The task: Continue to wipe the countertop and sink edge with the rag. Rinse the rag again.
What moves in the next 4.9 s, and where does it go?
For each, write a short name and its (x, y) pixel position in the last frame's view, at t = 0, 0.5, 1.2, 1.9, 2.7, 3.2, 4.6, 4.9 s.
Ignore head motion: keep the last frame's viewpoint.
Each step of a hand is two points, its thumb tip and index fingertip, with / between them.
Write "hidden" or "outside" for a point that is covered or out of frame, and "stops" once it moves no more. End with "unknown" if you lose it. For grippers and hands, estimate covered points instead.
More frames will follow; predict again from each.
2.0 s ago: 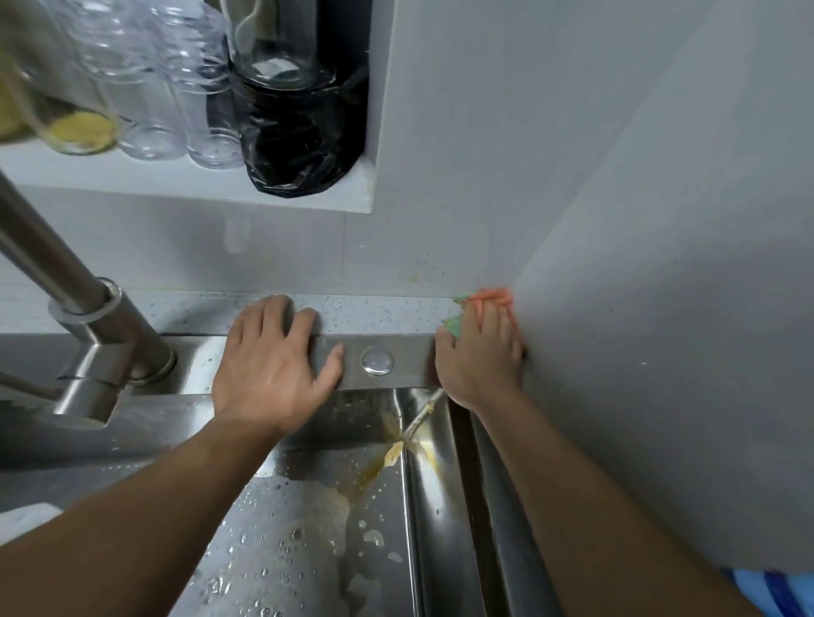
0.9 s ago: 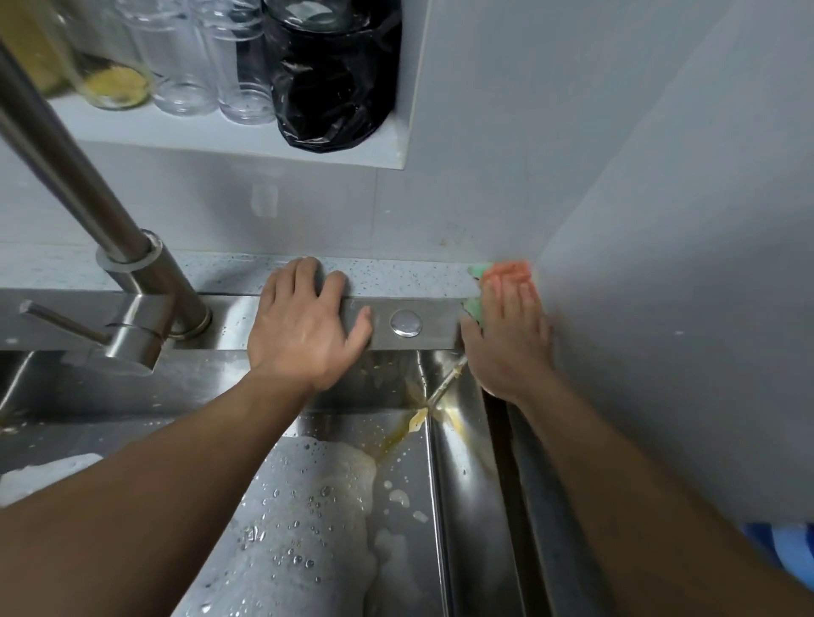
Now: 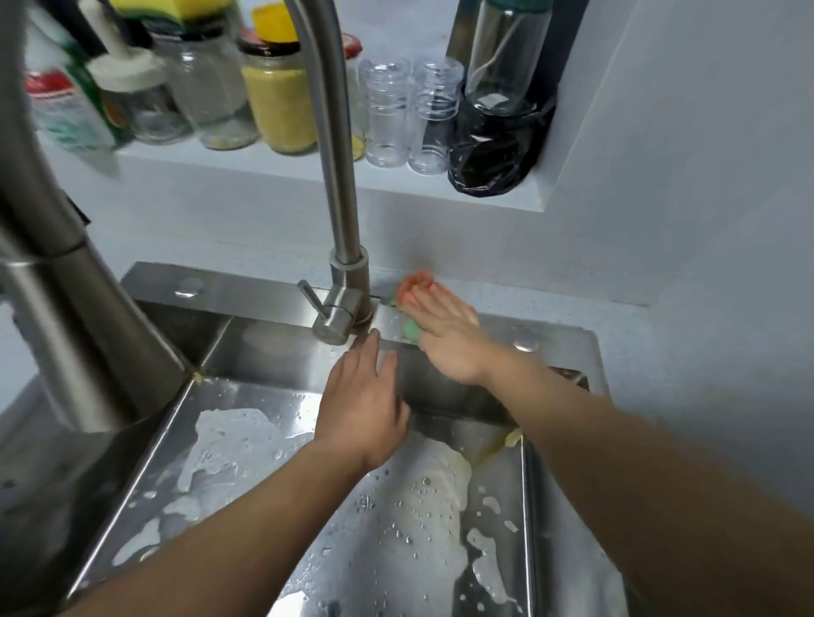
pink and green rag: (418, 298) (426, 313) (494, 419) (256, 515) (221, 481) (236, 511) (213, 484) (225, 473)
steel faucet lever handle: (315, 300) (315, 300) (315, 300) (315, 300) (316, 302) (312, 317) stops
left hand: (404, 390)/(392, 346) (392, 380)/(390, 333) (392, 490)/(386, 443) (204, 426)/(217, 417) (293, 316)/(315, 315) (242, 471)/(249, 480) (204, 488)/(226, 443) (208, 488)/(243, 452)
right hand: (418, 325)/(405, 289) (460, 355)/(418, 300) (509, 415)/(493, 396) (272, 524)/(268, 481) (241, 480)/(237, 454) (228, 520)/(233, 489) (243, 482)/(253, 477) (243, 459)/(227, 468)

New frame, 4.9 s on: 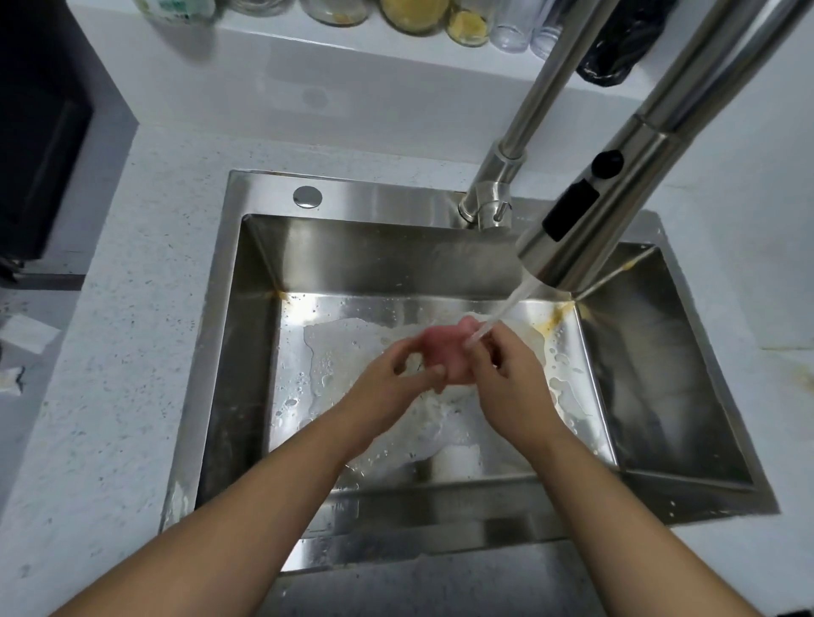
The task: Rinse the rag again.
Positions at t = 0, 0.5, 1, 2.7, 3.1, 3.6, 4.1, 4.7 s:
pink and green rag: (449, 352) (442, 371) (430, 359) (425, 384) (448, 382) (444, 365) (459, 360) (429, 372)
left hand: (446, 364)/(436, 338) (431, 335)/(450, 339) (420, 326)/(431, 330) (428, 332)/(448, 340) (442, 340)/(458, 342) (398, 324)/(422, 319) (456, 340)/(488, 344) (376, 338)/(402, 346)
right hand: (470, 338)/(460, 346) (450, 349)/(432, 338) (436, 382)/(432, 372) (422, 334)/(402, 348) (439, 340)/(422, 340) (472, 341)/(449, 332) (459, 336)/(439, 338) (428, 339)/(422, 356)

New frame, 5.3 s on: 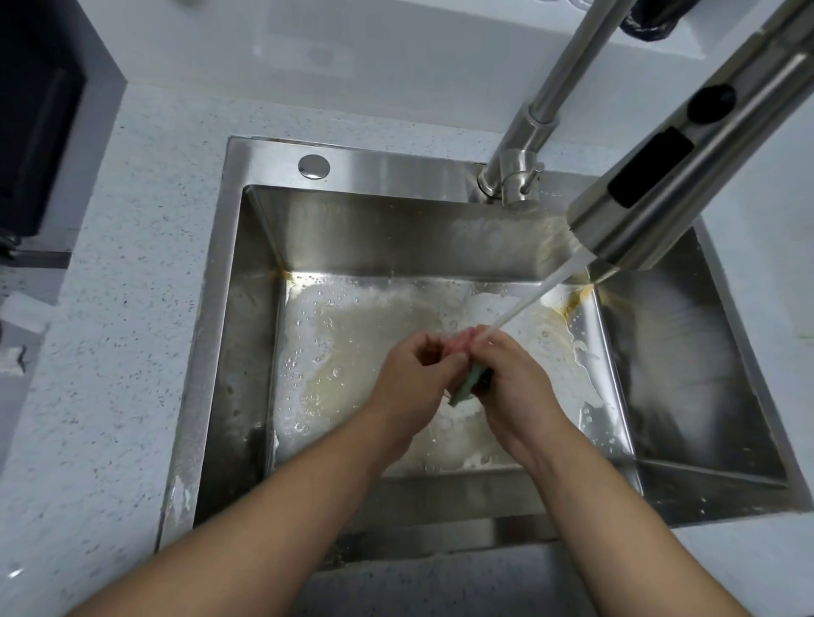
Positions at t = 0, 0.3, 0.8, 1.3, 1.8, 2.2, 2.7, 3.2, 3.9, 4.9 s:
pink and green rag: (466, 363) (463, 359) (466, 354) (484, 319) (496, 338) (475, 346) (452, 356) (463, 352) hidden hidden
left hand: (465, 352)/(459, 358) (439, 327)/(437, 333) (458, 313)/(478, 323) (486, 307)/(503, 294) (490, 321)/(522, 330) (457, 291)/(475, 313) (407, 318)/(436, 331) (448, 328)/(448, 335) (455, 292)/(496, 317) (520, 216)/(539, 213)
right hand: (471, 339)/(452, 341) (499, 336)/(480, 324) (474, 337)/(465, 321) (481, 302)/(457, 294) (484, 299)/(458, 302) (454, 315)/(434, 313) (457, 321)/(447, 344) (480, 333)/(472, 325) (461, 323)/(446, 295) (479, 325)/(469, 343)

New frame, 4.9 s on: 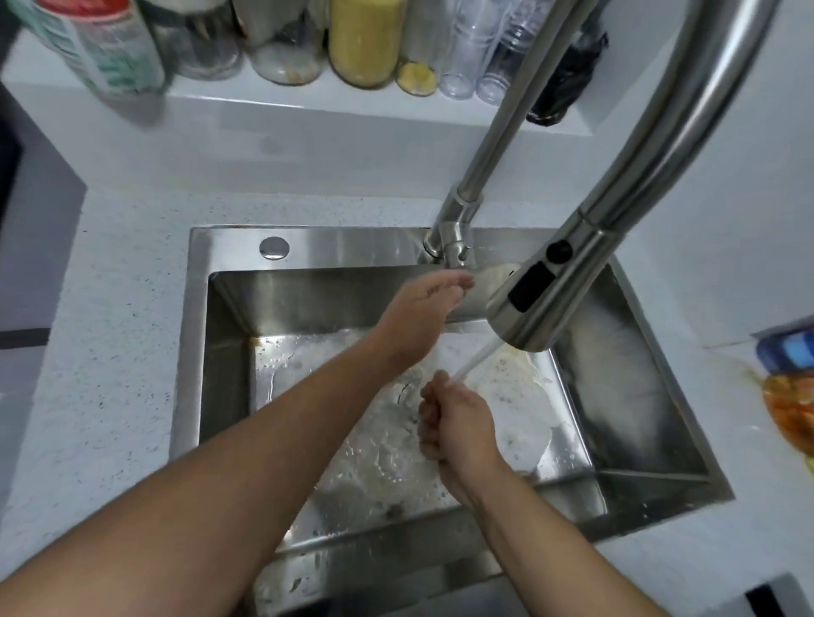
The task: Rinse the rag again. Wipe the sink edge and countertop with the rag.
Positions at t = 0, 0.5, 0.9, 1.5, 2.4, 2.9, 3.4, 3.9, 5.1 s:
pink and green rag: hidden (445, 439) (460, 455) (489, 488) outside (733, 365) (710, 333) (618, 299) (548, 219)
steel faucet lever handle: (462, 253) (454, 234) (455, 243) stops
left hand: (458, 288)/(474, 281) (463, 261)/(481, 246) (362, 392)/(380, 391) (483, 476)/(477, 473) outside (781, 360)/(667, 324) (709, 313)/(697, 317) (611, 263)/(642, 279) (516, 249)/(496, 228)
right hand: (437, 379)/(428, 400) (428, 403)/(425, 390) (410, 403)/(398, 445) (501, 440)/(467, 409) (811, 417)/(790, 391) (760, 344)/(744, 319) (730, 295)/(713, 308) (609, 296)/(616, 284) (531, 276)/(525, 207)

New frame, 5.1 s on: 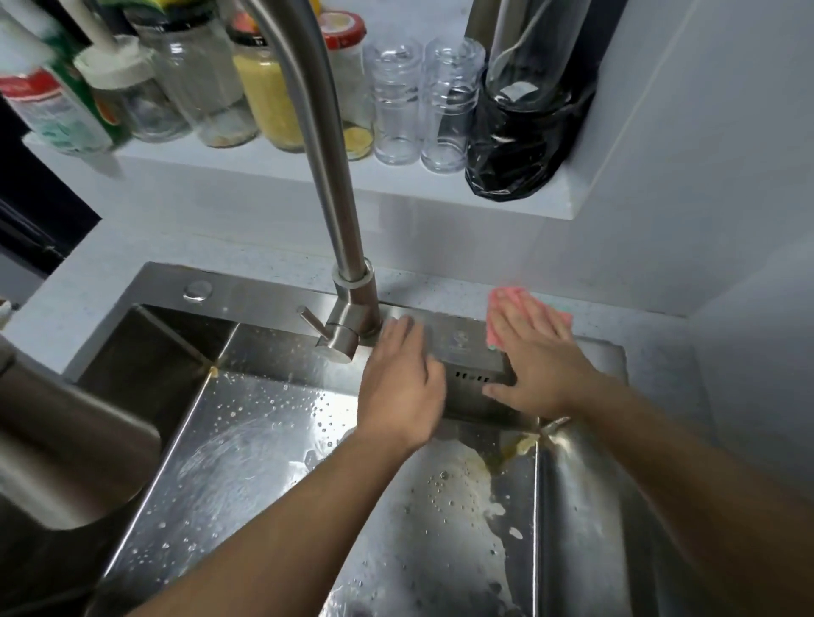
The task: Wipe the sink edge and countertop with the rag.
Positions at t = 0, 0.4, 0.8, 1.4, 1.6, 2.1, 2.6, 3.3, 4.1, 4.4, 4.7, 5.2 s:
pink and green rag: (521, 318) (546, 318) (563, 341) (626, 369) (645, 338) (668, 381) (712, 517) (689, 521) outside outside outside outside
left hand: (427, 349)/(422, 317) (430, 363)/(410, 315) (437, 353)/(420, 325) (495, 352)/(474, 314) (502, 352)/(471, 302) (509, 353)/(473, 301) (508, 360)/(471, 312) outside outside outside outside outside
right hand: (482, 386)/(493, 296) (516, 334)/(516, 288) (517, 354)/(531, 311) (579, 374)/(608, 334) (588, 328)/(628, 305) (607, 388)/(650, 353) (625, 533)/(684, 471) (610, 530)/(668, 475) outside outside outside outside

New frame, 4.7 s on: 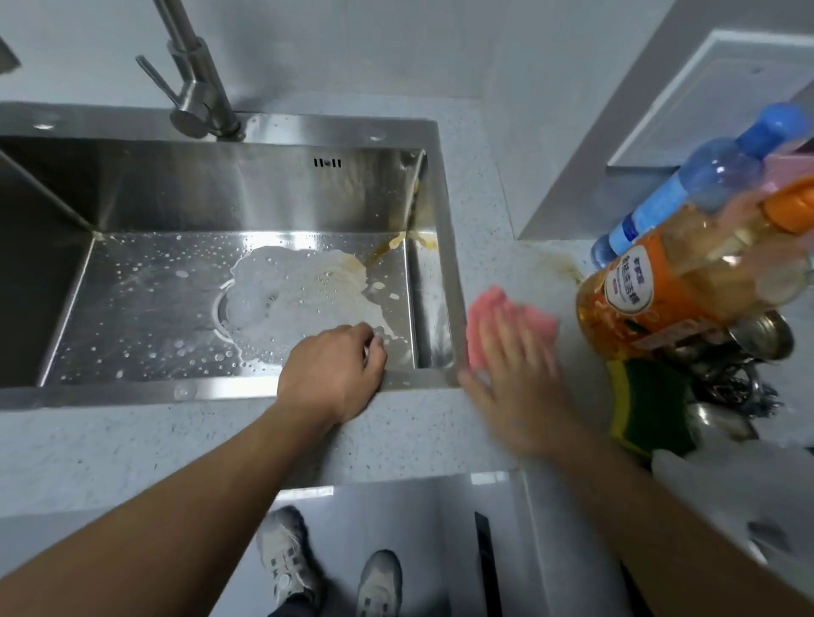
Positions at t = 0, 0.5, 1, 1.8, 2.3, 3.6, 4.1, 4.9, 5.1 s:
pink and green rag: (507, 328) (484, 414) (431, 395) (237, 421) (227, 416) outside outside outside outside
left hand: (377, 333)/(366, 354) (303, 358)/(305, 352) (234, 394)/(242, 360) (69, 418)/(75, 401) (49, 411)/(80, 400) outside outside outside outside
right hand: (463, 355)/(493, 297) (473, 429)/(487, 373) (421, 402)/(440, 356) (216, 447)/(235, 382) (205, 442)/(229, 374) outside outside outside outside

